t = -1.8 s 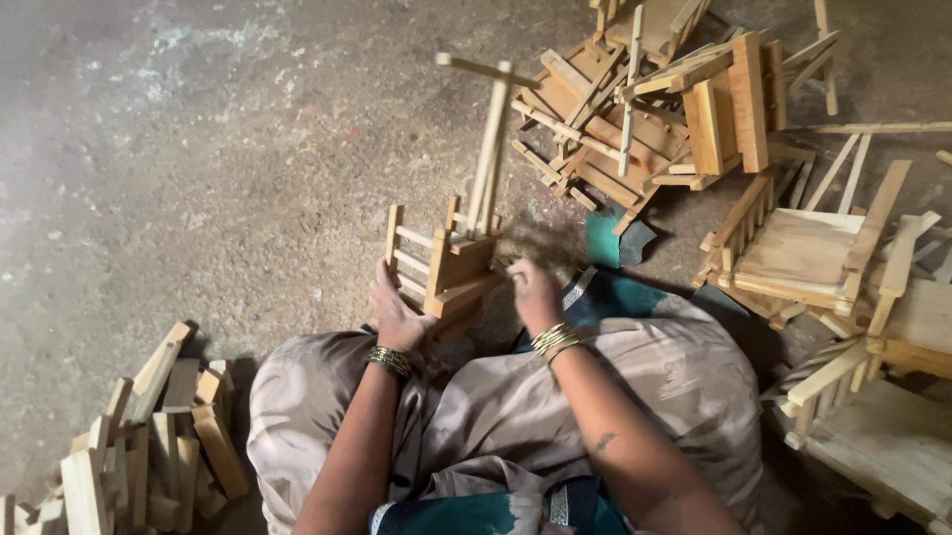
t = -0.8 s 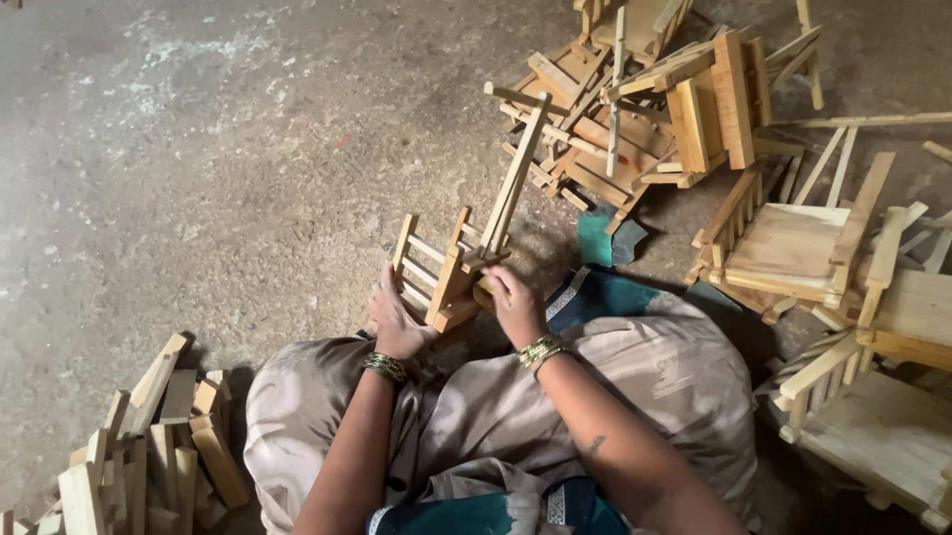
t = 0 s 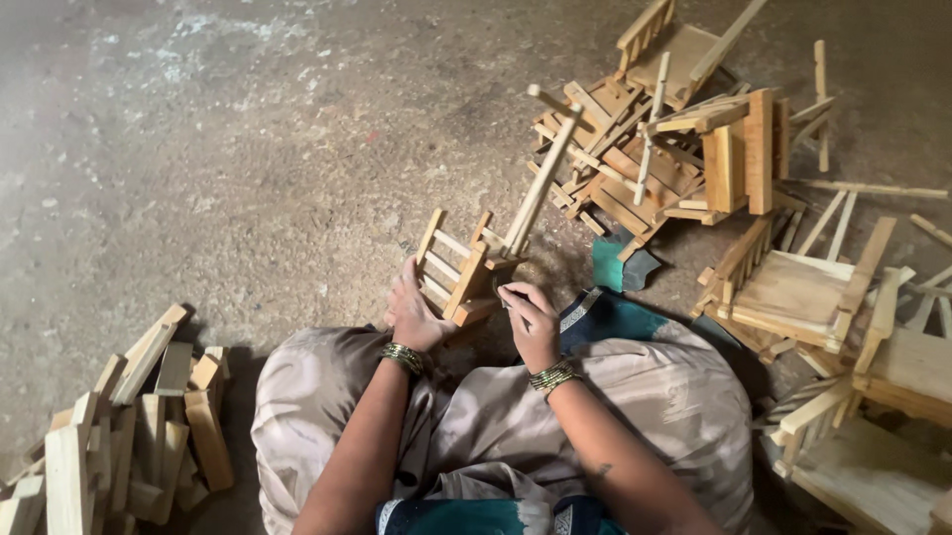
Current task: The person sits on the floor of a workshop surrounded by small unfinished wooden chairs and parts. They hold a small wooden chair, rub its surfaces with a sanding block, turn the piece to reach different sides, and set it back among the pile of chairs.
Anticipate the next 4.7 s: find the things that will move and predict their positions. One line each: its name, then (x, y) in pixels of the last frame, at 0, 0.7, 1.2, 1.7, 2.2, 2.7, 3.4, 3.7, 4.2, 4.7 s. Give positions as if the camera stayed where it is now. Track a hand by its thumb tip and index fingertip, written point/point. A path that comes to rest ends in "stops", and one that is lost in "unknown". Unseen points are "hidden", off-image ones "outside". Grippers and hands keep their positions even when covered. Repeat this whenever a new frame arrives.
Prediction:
small wooden chair with slatted rails and T-shaped pole: (469, 272) (470, 271) (470, 268) (467, 258) (504, 270) (513, 278) (506, 285) (507, 279) (500, 275) (506, 280)
gray sandpaper block: (503, 296) (510, 284) (502, 288) (543, 278) (520, 245) (519, 253) (516, 266) (522, 263) (487, 292) (531, 273)
left hand: (462, 316)/(410, 256) (459, 315)/(411, 253) (459, 313)/(413, 252) (461, 309)/(409, 252) (508, 321)/(455, 255) (517, 327)/(467, 263) (513, 333)/(466, 266) stops
right hand: (514, 306)/(503, 291) (512, 290)/(504, 284) (505, 293)/(496, 286) (550, 280)/(552, 270) (527, 249)/(531, 235) (530, 249)/(524, 242) (527, 264)/(531, 261) (539, 260)/(536, 249) (497, 300)/(486, 296) (556, 258)/(545, 254)

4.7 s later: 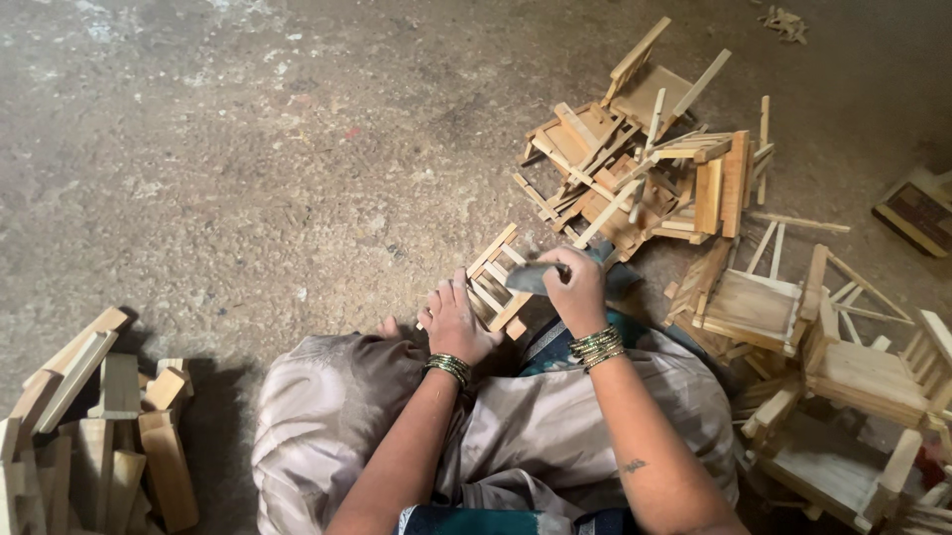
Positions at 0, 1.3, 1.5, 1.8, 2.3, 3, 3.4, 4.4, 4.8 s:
small wooden chair with slatted rails and T-shaped pole: (495, 284) (489, 267) (480, 265) (486, 264) (486, 260) (478, 259) (482, 258) (481, 253) (485, 261)
gray sandpaper block: (533, 278) hidden hidden hidden hidden hidden hidden hidden (494, 253)
left hand: (498, 336)/(457, 268) (495, 321)/(453, 259) (493, 316)/(449, 256) stops
right hand: (557, 265)/(547, 260) (506, 266)/(503, 271) (493, 256)/(492, 263) (498, 262)/(494, 250) (507, 257)/(505, 244) (485, 258)/(489, 254) (497, 255)/(494, 252) (486, 257)/(488, 248) (502, 262)/(494, 246)

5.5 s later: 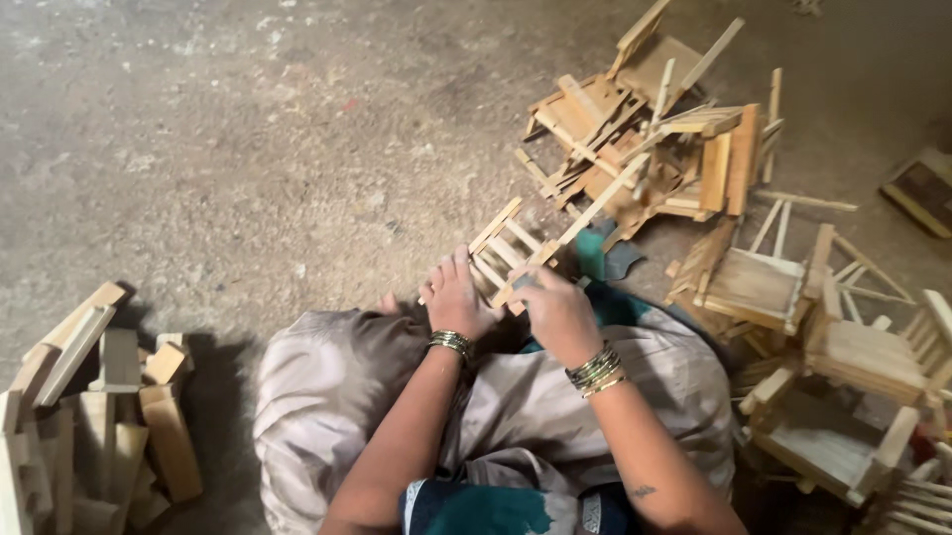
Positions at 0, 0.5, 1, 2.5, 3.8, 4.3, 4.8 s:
small wooden chair with slatted rails and T-shaped pole: (504, 256) (505, 259) (502, 259) (497, 267) (508, 262) (515, 255) (509, 277)
gray sandpaper block: (525, 284) (567, 292) (605, 299) hidden hidden hidden hidden
left hand: (501, 304)/(460, 250) (499, 314)/(458, 245) (499, 316)/(459, 246) (430, 284)/(461, 266) (451, 269)/(483, 254) (473, 274)/(500, 270) (443, 258)/(423, 232)
right hand: (524, 296)/(512, 299) (447, 375)/(449, 372) (581, 294)/(593, 295) (575, 299)/(546, 291) (565, 317)/(554, 302) (559, 289)/(547, 277) (536, 294)/(532, 283)

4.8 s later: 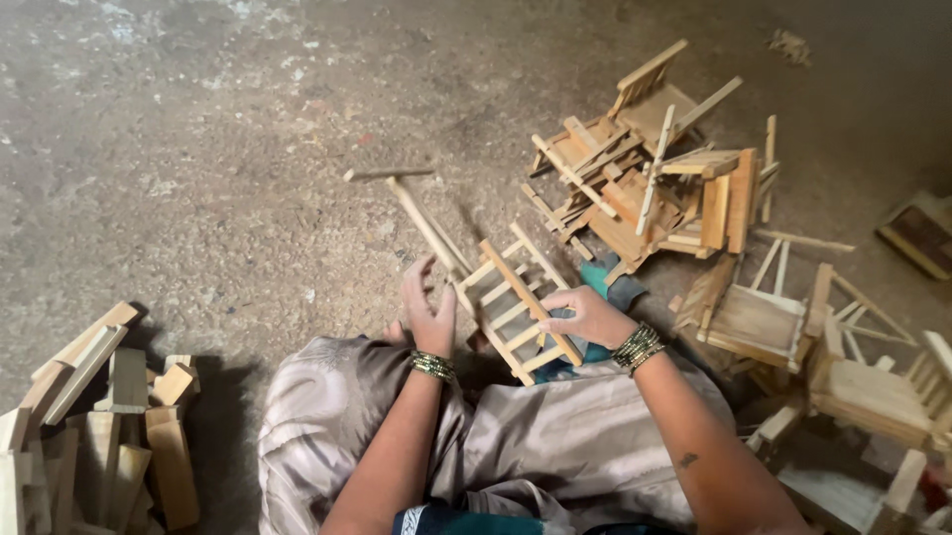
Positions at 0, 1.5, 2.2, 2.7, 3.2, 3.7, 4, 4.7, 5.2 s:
small wooden chair with slatted rails and T-shaped pole: (513, 309) (493, 329) (490, 323) (496, 331) (496, 328) (499, 325) (506, 324) (504, 321) (499, 318)
gray sandpaper block: hidden (510, 306) (492, 326) (499, 303) (508, 317) (518, 328) (511, 346) (517, 273) (499, 281)
left hand: (448, 289)/(430, 263) (483, 289)/(475, 288) (480, 283)/(474, 290) (477, 284)/(472, 290) (476, 285)/(468, 296) (476, 281)/(470, 289) (478, 281)/(474, 290) (448, 270)/(473, 281) (447, 266)/(457, 265)
right hand: (540, 327)/(536, 316) (532, 321)/(509, 310) (518, 329)/(495, 316) (522, 317)/(498, 304) (538, 336)/(511, 312) (541, 338)/(519, 322) (531, 367)/(511, 342) (522, 280)/(530, 260) (517, 274)/(505, 276)

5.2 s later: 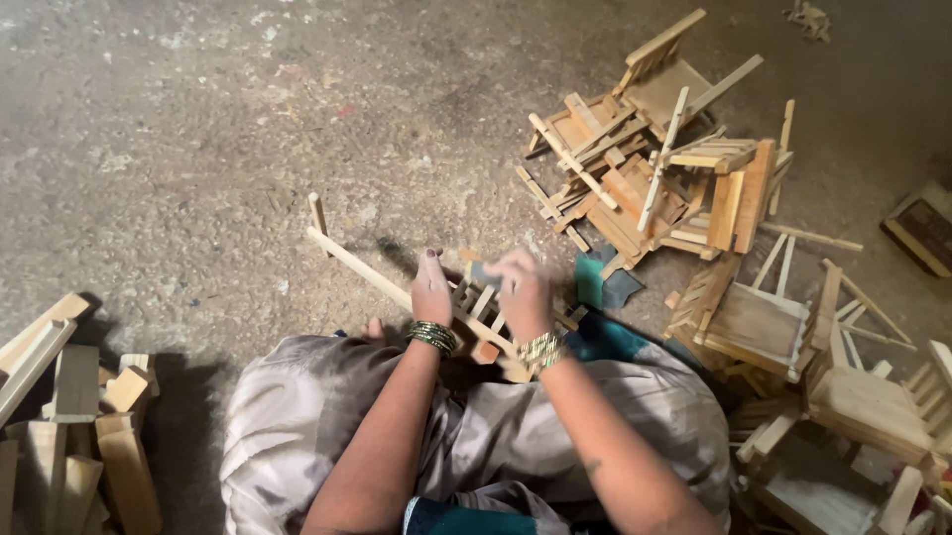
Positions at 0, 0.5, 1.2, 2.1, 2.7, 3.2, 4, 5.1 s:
small wooden chair with slatted rails and T-shaped pole: (485, 311) (483, 313) (495, 322) (496, 319) (505, 322) (485, 323) (446, 311) (472, 297)
gray sandpaper block: (485, 275) (484, 287) (571, 322) (534, 364) (610, 318) (523, 337) (513, 330) (497, 322)
left hand: (430, 255)/(442, 252) (430, 255)/(440, 251) (460, 264)/(456, 272) (465, 270)/(462, 281) (478, 288)/(471, 271) (462, 290)/(468, 275) (401, 269)/(409, 239) (449, 290)/(418, 252)
right hand: (504, 267)/(491, 270) (506, 286)/(492, 284) (581, 334)/(569, 306) (560, 370)/(532, 344) (608, 325)/(606, 313) (520, 351)/(498, 341) (518, 337)/(507, 319) (510, 335)/(491, 305)

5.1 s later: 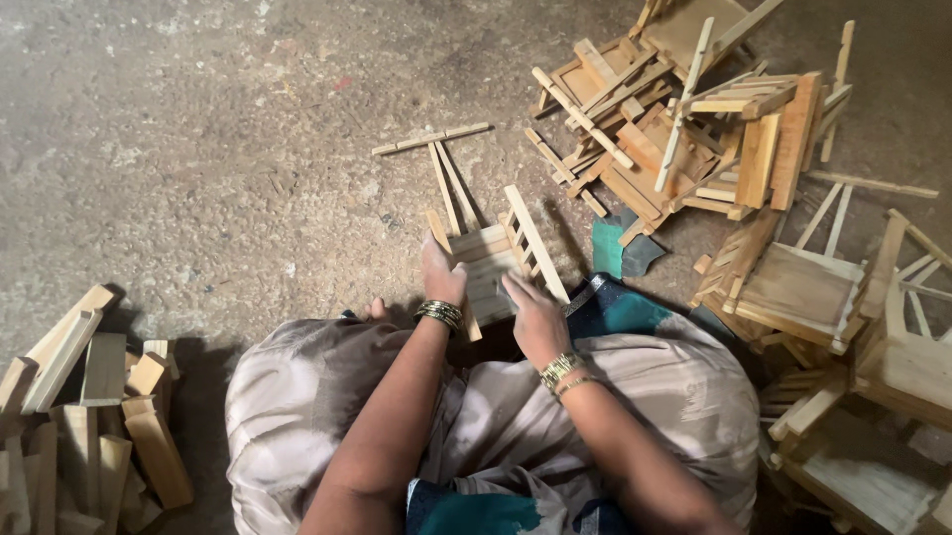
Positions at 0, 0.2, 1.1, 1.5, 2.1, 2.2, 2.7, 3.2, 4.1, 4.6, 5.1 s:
gray sandpaper block: (507, 293) (488, 276) (484, 289) hidden hidden hidden (496, 316) (479, 295) (477, 258) (492, 271) (487, 281)
right hand: (522, 305)/(501, 275) (502, 292)/(485, 265) (483, 314)/(460, 283) (479, 291)/(458, 266) (481, 266)/(479, 231) (502, 293)/(485, 249) (508, 314)/(502, 293) (501, 310)/(497, 292) (479, 266)/(465, 234) (500, 298)/(473, 267) (506, 290)/(491, 270)

